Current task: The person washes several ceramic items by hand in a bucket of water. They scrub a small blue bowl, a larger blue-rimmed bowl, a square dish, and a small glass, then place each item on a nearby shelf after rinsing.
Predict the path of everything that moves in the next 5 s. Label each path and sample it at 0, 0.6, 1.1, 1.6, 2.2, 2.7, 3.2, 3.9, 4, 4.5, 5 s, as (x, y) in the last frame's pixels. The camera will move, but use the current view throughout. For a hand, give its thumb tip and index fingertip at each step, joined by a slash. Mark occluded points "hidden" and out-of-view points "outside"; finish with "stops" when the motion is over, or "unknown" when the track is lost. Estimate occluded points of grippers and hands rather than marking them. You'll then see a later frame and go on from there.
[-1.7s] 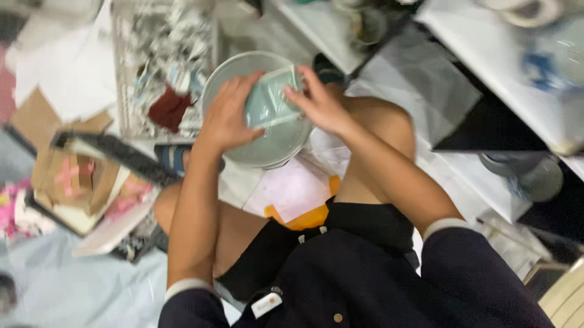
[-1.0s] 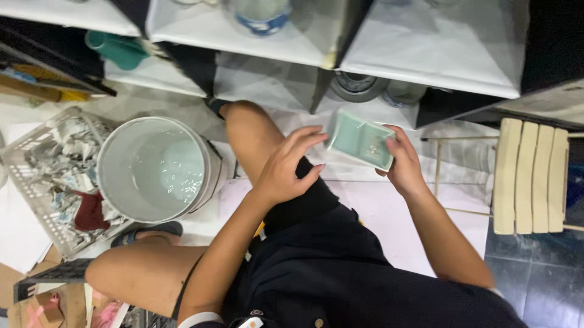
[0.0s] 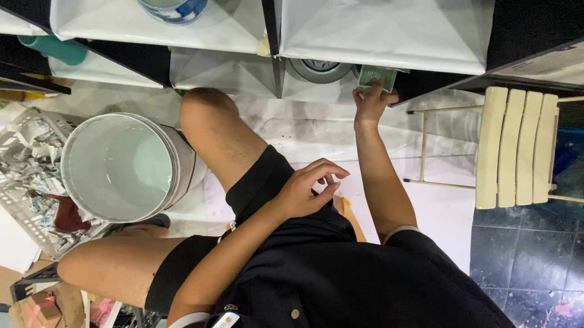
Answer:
pale green rectangular ceramic dish: (377, 78) (369, 68) stops
small clear glass: hidden hidden hidden hidden (170, 43) (129, 179) (89, 215) (132, 171) (142, 165) (164, 159) (123, 194)
left hand: (335, 187)/(345, 174) (331, 185)/(341, 171) (272, 162)/(273, 140) (204, 152)/(199, 134) (197, 150)/(186, 134) (158, 186)/(96, 155) (99, 221)/(52, 202) (100, 211)/(72, 209) (101, 208)/(75, 206) (106, 201)/(81, 199) (122, 218)/(88, 198)
right hand: (380, 81)/(386, 84) (383, 84)/(382, 90) (277, 134)/(273, 118) (186, 54)/(173, 53) (178, 59)/(176, 56) (164, 175)/(151, 176) (129, 222)/(74, 192) (145, 180)/(126, 157) (156, 176)/(141, 152) (188, 169)/(166, 164) (150, 195)/(116, 187)

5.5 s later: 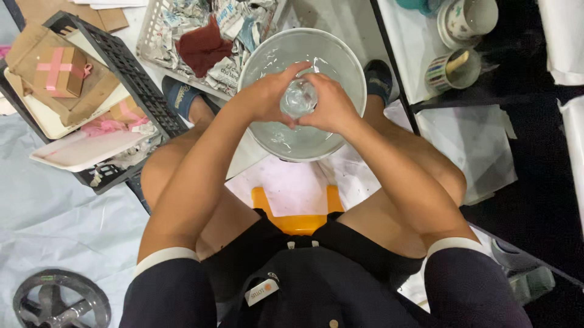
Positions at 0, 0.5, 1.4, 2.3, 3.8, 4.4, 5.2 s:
small clear glass: (298, 98) (298, 94) (301, 90) (305, 94) hidden hidden (311, 86)
left hand: (293, 129)/(310, 64) (301, 124)/(302, 56) (306, 109)/(295, 74) (301, 117)/(299, 80) (309, 120)/(290, 99) (301, 103)/(270, 86) (315, 102)/(307, 68)
right hand: (298, 120)/(301, 75) (300, 118)/(299, 63) (319, 114)/(303, 107) (310, 120)/(294, 105) (324, 113)/(315, 99) (324, 113)/(315, 99) (334, 82)/(323, 75)

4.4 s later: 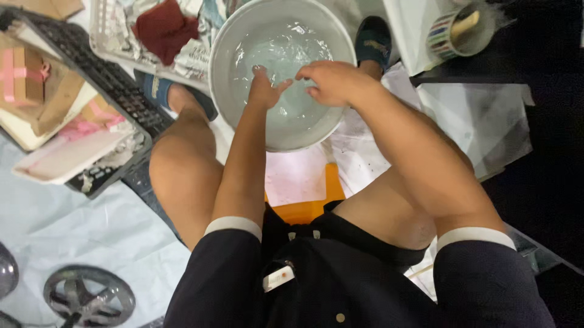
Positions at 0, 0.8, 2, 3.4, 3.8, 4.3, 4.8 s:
small clear glass: hidden (296, 63) (307, 57) (291, 55) (284, 57) (283, 54) (283, 51)
left hand: (290, 82)/(256, 65) (302, 81)/(290, 42) (311, 80)/(307, 40) (286, 80)/(286, 39) (283, 82)/(272, 36) (284, 110)/(268, 94) (294, 67)/(273, 46)
right hand: (311, 93)/(300, 78) (318, 58)/(306, 50) (325, 84)/(307, 77) (334, 58)/(311, 50) (324, 70)/(307, 59) (328, 66)/(307, 56) (325, 55)/(306, 42)

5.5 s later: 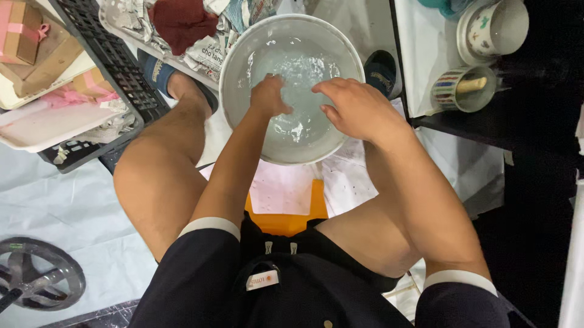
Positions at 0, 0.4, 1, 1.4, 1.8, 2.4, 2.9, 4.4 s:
small clear glass: (288, 94) (306, 82) (321, 96) (320, 95) (322, 94) (328, 93) (331, 89) hidden
left hand: (290, 114)/(281, 84) (303, 102)/(306, 65) (310, 118)/(322, 88) (312, 112)/(321, 89) (310, 113)/(326, 83) (311, 114)/(326, 89) (313, 111)/(330, 84) (261, 130)/(270, 115)
right hand: (324, 109)/(316, 90) (330, 100)/(312, 88) (330, 119)/(314, 108) (323, 122)/(316, 113) (323, 123)/(317, 117) (327, 123)/(319, 113) (334, 118)/(317, 110) (323, 116)/(317, 101)

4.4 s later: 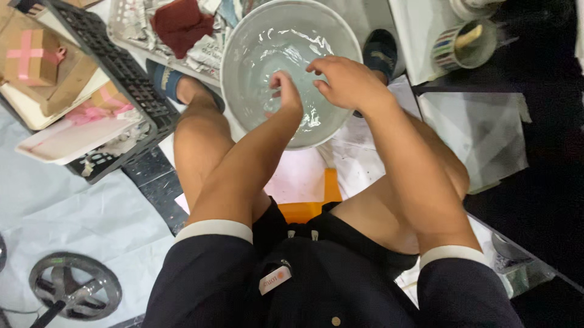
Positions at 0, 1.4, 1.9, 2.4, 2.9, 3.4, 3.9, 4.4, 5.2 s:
small clear glass: hidden (313, 75) (314, 74) (289, 79) (290, 81) (297, 79) (304, 78) (310, 76) (318, 77)
left hand: (263, 112)/(271, 96) (304, 91)/(313, 63) (302, 91)/(315, 64) (282, 99)/(279, 73) (288, 106)/(280, 77) (279, 108)/(277, 96) (298, 124)/(290, 106) (306, 101)/(311, 73) (312, 91)/(314, 70)
right hand: (316, 86)/(309, 72) (318, 98)/(312, 92) (317, 105)/(314, 98) (318, 94)/(303, 83) (313, 99)/(303, 82) (312, 92)/(304, 75) (311, 89)/(304, 71) (322, 83)/(311, 72) (321, 107)/(317, 101)

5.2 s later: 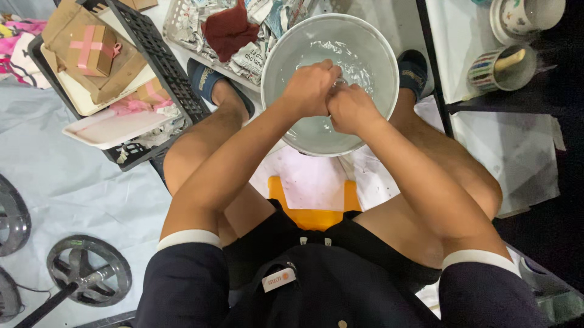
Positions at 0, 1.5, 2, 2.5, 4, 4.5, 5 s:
left hand: (331, 99)/(335, 80) (332, 105)/(335, 64) (332, 80)/(332, 56) (316, 90)/(313, 71) (352, 102)/(322, 96) (352, 77)/(333, 87) (350, 111)/(335, 91)
right hand: (338, 115)/(335, 109) (333, 111)/(334, 58) (342, 114)/(352, 80) (323, 103)/(348, 97) (319, 109)/(320, 69) (329, 101)/(325, 62) (338, 108)/(324, 66)

